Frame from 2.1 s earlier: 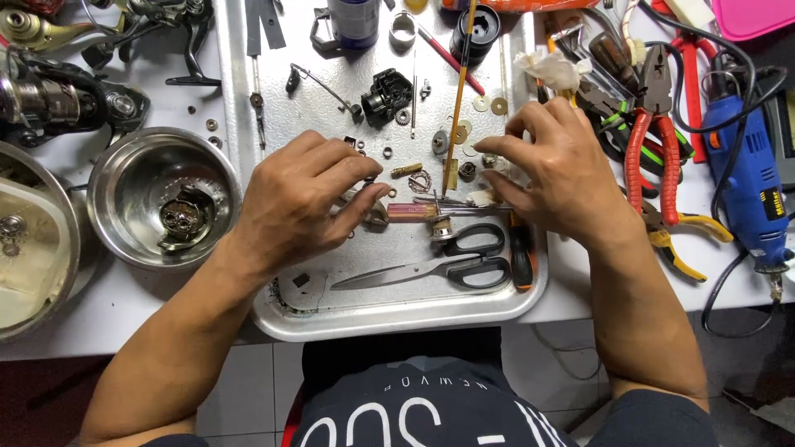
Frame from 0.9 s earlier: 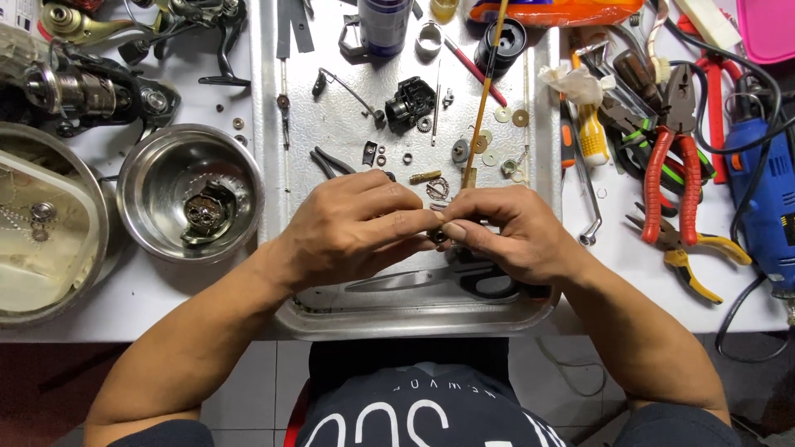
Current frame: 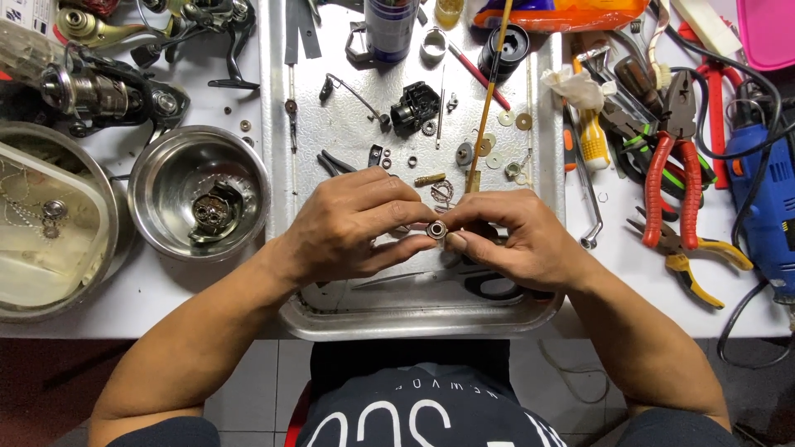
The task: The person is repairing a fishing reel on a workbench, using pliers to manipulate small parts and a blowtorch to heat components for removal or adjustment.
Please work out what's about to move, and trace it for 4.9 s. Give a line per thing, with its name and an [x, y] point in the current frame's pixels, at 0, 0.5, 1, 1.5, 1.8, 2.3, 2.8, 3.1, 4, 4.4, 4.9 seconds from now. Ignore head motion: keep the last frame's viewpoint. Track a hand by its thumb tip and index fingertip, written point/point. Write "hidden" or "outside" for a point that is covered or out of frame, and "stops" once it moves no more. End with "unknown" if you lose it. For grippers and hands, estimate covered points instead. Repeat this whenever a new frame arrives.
small dark round metal bearing: [437, 230] [437, 231] [433, 227] [429, 225] [424, 220] [424, 218] [426, 218] [428, 218] [427, 219] [428, 217] [416, 203]
left hand: [437, 243]/[434, 216] [433, 238]/[435, 216] [430, 234]/[431, 212] [423, 230]/[434, 220] [415, 219]/[430, 216] [419, 221]/[430, 216] [416, 220]/[428, 218] [419, 220]/[431, 218] [419, 224]/[432, 216] [415, 213]/[430, 214] [416, 213]/[420, 210]
right hand: [451, 240]/[434, 228] [445, 238]/[440, 223] [443, 242]/[442, 217] [433, 228]/[425, 204] [423, 226]/[417, 204] [424, 224]/[425, 199] [431, 222]/[427, 200] [433, 221]/[428, 200] [430, 222]/[424, 201] [431, 220]/[425, 200] [500, 171]/[502, 183]

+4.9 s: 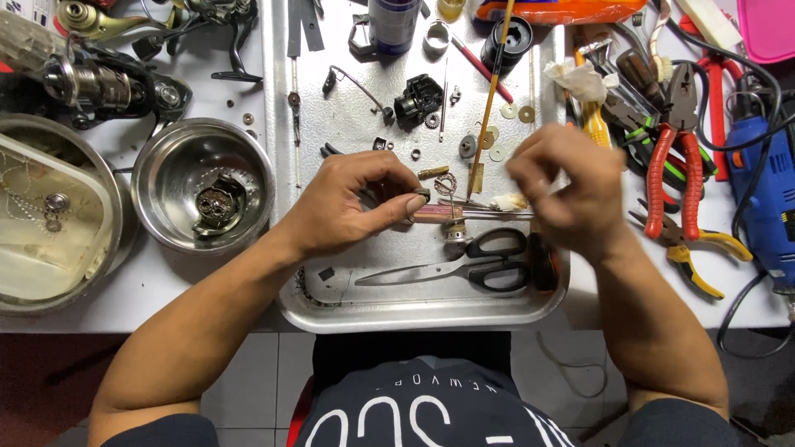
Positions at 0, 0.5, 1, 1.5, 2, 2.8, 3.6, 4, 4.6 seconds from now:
small dark round metal bearing: [422, 195] [418, 188] [412, 175] [404, 165] [405, 163] [408, 164] [387, 160] [361, 152] [371, 189]
yellow and black needle-nose pliers: [686, 245] [686, 245] [686, 245] [686, 245] [696, 246] [728, 288] [567, 171] [463, 190] [447, 219]
left hand: [422, 205]/[426, 202] [415, 202]/[417, 185] [408, 185]/[409, 168] [401, 177]/[409, 150] [401, 175]/[402, 149] [400, 175]/[413, 148] [390, 175]/[384, 138] [373, 170]/[357, 131] [379, 211]/[351, 194]
right hand: [505, 163]/[507, 176] [686, 149]/[694, 105] [672, 269]/[724, 215] [740, 230]/[738, 215] [698, 269]/[718, 222] [723, 326]/[751, 267] [553, 216]/[518, 176] [480, 220]/[431, 186] [469, 233]/[422, 195]

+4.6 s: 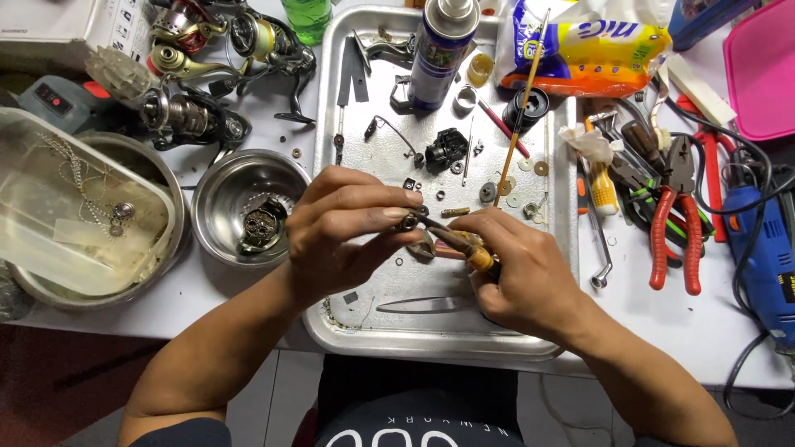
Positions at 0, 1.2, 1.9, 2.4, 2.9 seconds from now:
small dark round metal bearing: [410, 220] [423, 226] [433, 197] [424, 202] [449, 125]
yellow and black needle-nose pliers: [473, 252] [478, 258] [488, 238] [484, 240] [483, 203]
left hand: [422, 237]/[404, 220] [430, 240]/[422, 226] [437, 235]/[416, 166] [437, 237]/[429, 155] [493, 239]/[484, 188]
right hand: [490, 267]/[450, 230] [494, 274]/[454, 239] [498, 254]/[481, 216] [493, 247]/[475, 216] [472, 236]/[514, 142]

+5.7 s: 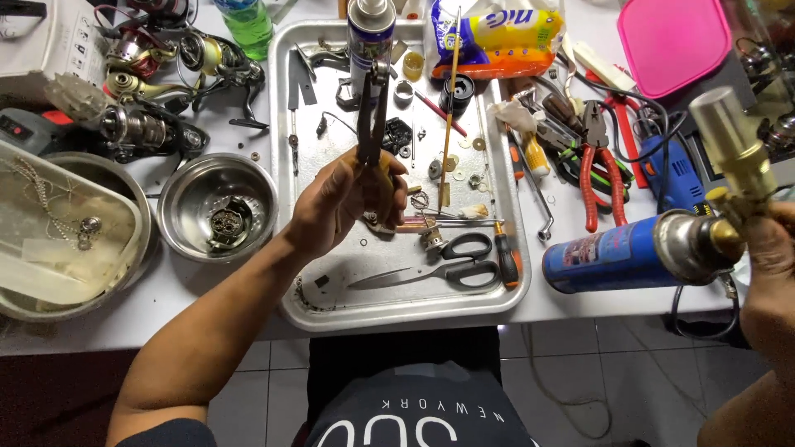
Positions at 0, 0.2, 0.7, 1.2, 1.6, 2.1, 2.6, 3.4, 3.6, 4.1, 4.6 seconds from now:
small dark round metal bearing: [380, 72] [384, 72] [450, 50] [486, 26] [467, 36] [435, 41] [423, 39] [435, 40] [442, 48] [452, 17] [519, 21]
yellow and black needle-nose pliers: [369, 156] [374, 158] [425, 140] [457, 128] [443, 136] [422, 137] [413, 136] [420, 135] [425, 141] [418, 118] [457, 117]
blue gas canister blowtorch with brass head: [671, 245] [655, 248] [637, 230] [631, 192] [633, 190] [631, 192] [633, 191] [631, 186] [626, 188] [626, 187] [632, 186]
left hand: [346, 169]/[398, 175] [350, 169]/[403, 174] [406, 148]/[450, 163] [443, 144]/[477, 153] [431, 145]/[464, 156] [408, 144]/[447, 155] [401, 141]/[441, 152] [406, 143]/[444, 154] [414, 149]/[443, 155] [435, 144]/[439, 129] [468, 153]/[470, 124]
right hand: [761, 217]/[743, 210] [729, 227]/[732, 216] [698, 209]/[705, 197] [686, 157]/[697, 149] [784, 168]/[713, 174] [773, 175]/[712, 174] [772, 175]/[716, 173] [639, 159]/[691, 128] [627, 135]/[643, 152] [639, 131]/[636, 182] [628, 153]/[667, 135]

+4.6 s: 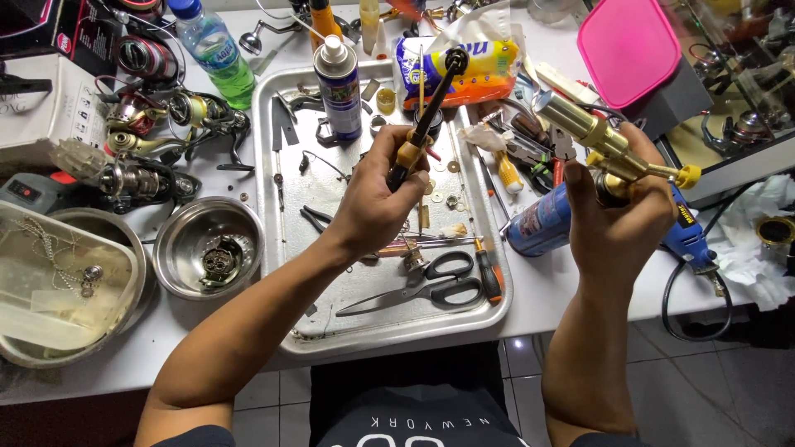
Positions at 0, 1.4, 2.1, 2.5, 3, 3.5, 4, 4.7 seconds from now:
yellow and black needle-nose pliers: [412, 147] [414, 137] [408, 131] stops
left hand: [426, 179]/[426, 152] [417, 169]/[419, 133] [413, 162]/[416, 127] stops
right hand: [571, 167]/[611, 147] [650, 240]/[657, 195] [646, 242]/[654, 194] [646, 242]/[651, 193] stops

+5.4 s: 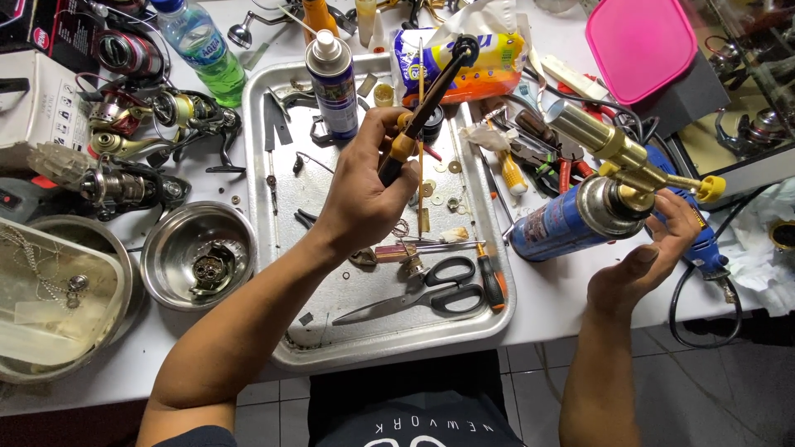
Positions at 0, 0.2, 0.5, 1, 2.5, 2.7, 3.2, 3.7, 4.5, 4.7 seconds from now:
small dark round metal bearing: [466, 48] [466, 48] [467, 50] [471, 55] [470, 58] [473, 61] [481, 68] [468, 77] [470, 64] [467, 65]
yellow and black needle-nose pliers: [406, 137] [407, 137] [407, 138] [411, 140] [409, 140] [410, 141] [408, 140] [359, 104] [422, 169] [422, 171]
left hand: [409, 168]/[416, 129] [409, 168]/[416, 129] [412, 169]/[416, 130] [414, 172]/[419, 136] [413, 172]/[417, 135] [414, 170]/[418, 135] [407, 167]/[418, 130] [355, 98]/[325, 64] [400, 212]/[439, 216] [399, 211]/[432, 217]

